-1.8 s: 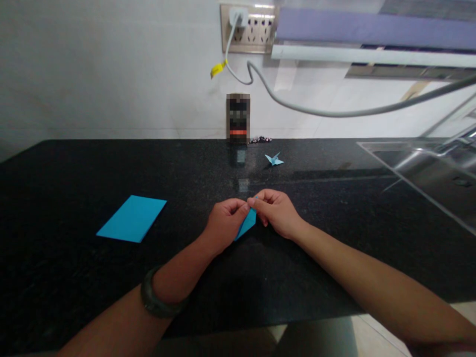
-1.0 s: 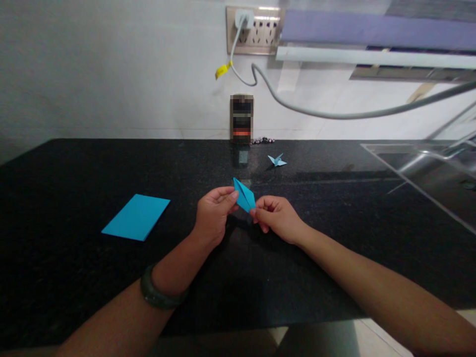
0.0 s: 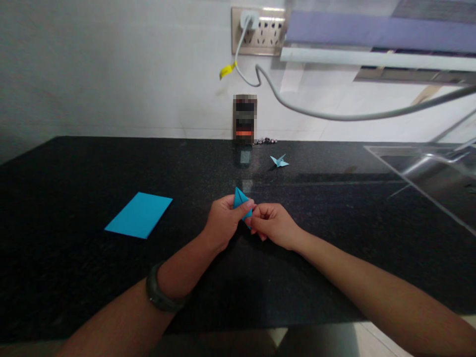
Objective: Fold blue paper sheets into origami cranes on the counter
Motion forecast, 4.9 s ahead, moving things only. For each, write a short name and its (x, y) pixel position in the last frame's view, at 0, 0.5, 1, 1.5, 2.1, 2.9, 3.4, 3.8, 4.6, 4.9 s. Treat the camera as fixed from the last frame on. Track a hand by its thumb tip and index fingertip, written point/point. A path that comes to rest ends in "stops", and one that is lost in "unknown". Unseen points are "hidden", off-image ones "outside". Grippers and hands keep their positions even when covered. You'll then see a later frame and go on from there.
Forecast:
folded blue origami paper: (243, 205) (242, 208) (242, 210) (241, 210) (249, 221) (255, 215) (250, 210) (244, 209) (250, 190) (245, 197)
left hand: (255, 202)/(252, 206) (248, 196)/(252, 205) (245, 192)/(249, 203) (239, 188)/(246, 201) (249, 195)/(260, 203) (252, 197)/(262, 201) (244, 192)/(254, 201) (234, 188)/(244, 195) (226, 183)/(249, 191) (247, 197)/(251, 198)
right hand: (247, 221)/(255, 227) (244, 226)/(254, 232) (244, 225)/(254, 232) (245, 225)/(253, 232) (246, 212)/(252, 223) (243, 221)/(252, 224) (243, 220)/(250, 228) (244, 219)/(249, 231) (259, 204)/(252, 207) (254, 216)/(253, 197)

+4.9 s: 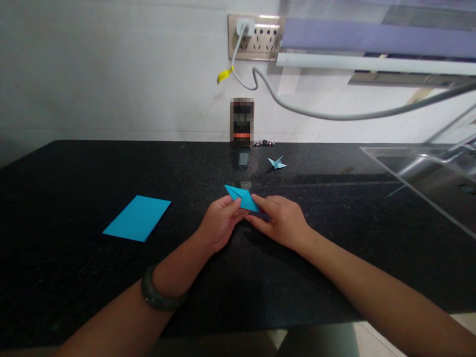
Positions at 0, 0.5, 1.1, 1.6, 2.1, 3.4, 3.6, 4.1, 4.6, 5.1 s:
folded blue origami paper: (242, 198) (247, 206) (250, 203) (250, 200) (252, 205) (247, 201) (248, 201) (249, 201) (248, 202) (254, 213)
left hand: (245, 199)/(248, 199) (258, 215)/(251, 207) (250, 204)/(253, 207) (248, 200)/(253, 206) (253, 206)/(257, 215) (242, 201)/(248, 198) (238, 193)/(246, 197) (240, 191)/(250, 203) (242, 192)/(248, 206) (252, 202)/(251, 215)
right hand: (252, 217)/(251, 198) (255, 207)/(253, 204) (258, 201)/(253, 205) (258, 202)/(254, 185) (262, 198)/(261, 199) (249, 224)/(243, 208) (254, 214)/(245, 208) (251, 217)/(241, 206) (249, 219)/(244, 221) (259, 203)/(269, 193)

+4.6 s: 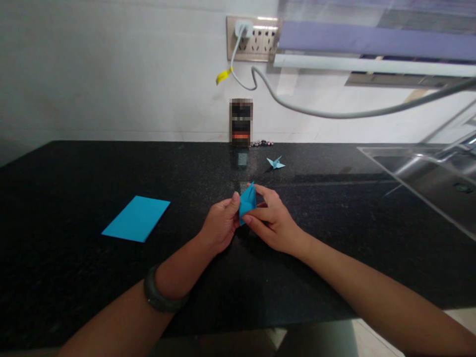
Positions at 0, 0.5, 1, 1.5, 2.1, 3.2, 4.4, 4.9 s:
folded blue origami paper: (248, 202) (254, 213) (249, 205) (250, 209) (250, 216) (250, 218) (254, 200) (256, 198)
left hand: (241, 192)/(247, 206) (251, 202)/(251, 214) (247, 199)/(245, 207) (251, 204)/(250, 210) (250, 201)/(249, 200) (249, 201)/(248, 211) (244, 201)/(240, 207) (253, 211)/(251, 215)
right hand: (248, 218)/(243, 221) (258, 203)/(268, 193) (259, 193)/(254, 202) (252, 201)/(255, 210) (249, 208)/(255, 214) (248, 212)/(256, 216) (267, 188)/(260, 193) (259, 201)/(266, 182)

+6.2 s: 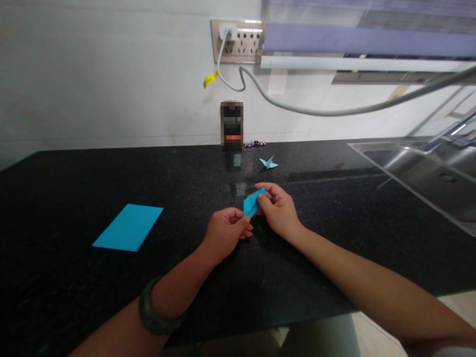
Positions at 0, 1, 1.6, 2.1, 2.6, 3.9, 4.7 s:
left hand: (252, 217)/(250, 222) (254, 217)/(253, 223) (256, 221)/(254, 225) (254, 218)/(254, 222) (252, 212)/(251, 218) (251, 214)/(245, 204) (251, 212)/(246, 202)
right hand: (257, 194)/(253, 192) (245, 207)/(252, 209) (252, 196)/(252, 201) (251, 196)/(249, 203) (248, 199)/(250, 207) (268, 177)/(252, 199) (251, 199)/(250, 210)

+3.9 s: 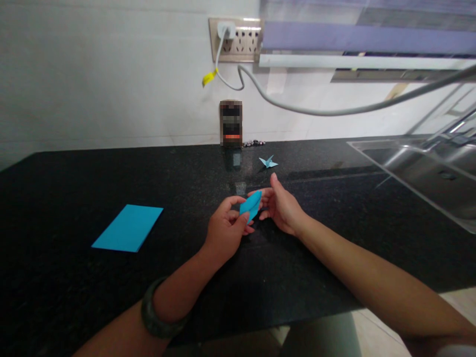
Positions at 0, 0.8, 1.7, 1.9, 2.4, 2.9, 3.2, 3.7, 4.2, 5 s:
folded blue origami paper: (251, 205) (247, 204) (246, 213) (246, 213) (246, 210) (250, 221) stops
left hand: (251, 214)/(245, 204) (251, 212)/(246, 201) (255, 212)/(253, 213) (255, 213)/(256, 218) (253, 218)/(252, 227) (256, 223)/(256, 231) (256, 222)/(257, 230) (258, 223)/(258, 231) (257, 223)/(259, 231) (255, 218)/(251, 226)
right hand: (268, 176)/(252, 198) (251, 199)/(250, 209) (246, 204)/(248, 216) (246, 206)/(247, 217) (249, 215)/(249, 209) (251, 209)/(247, 206) (253, 201)/(248, 208) (255, 197)/(247, 202) (249, 202)/(253, 214) (245, 209)/(249, 213)

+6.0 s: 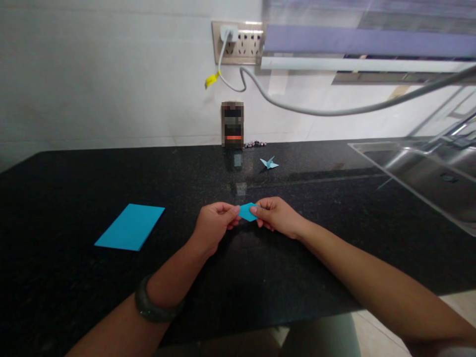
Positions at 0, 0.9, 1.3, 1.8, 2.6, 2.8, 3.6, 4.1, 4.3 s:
folded blue origami paper: (248, 212) (250, 223) stops
left hand: (243, 207)/(239, 214) (241, 227)/(244, 233) (245, 232)/(247, 233) (244, 230)/(245, 234) (243, 227)/(243, 234) (245, 228)/(244, 233) (244, 226)/(244, 230) (244, 235)/(250, 240) (248, 235)/(249, 237)
right hand: (248, 211)/(256, 219) (257, 220)/(258, 218) (254, 231)/(253, 235) (254, 231)/(253, 233) (255, 227)/(254, 232) (256, 226)/(255, 229) (254, 225)/(255, 230) (255, 226)/(258, 228) (256, 226)/(258, 228)

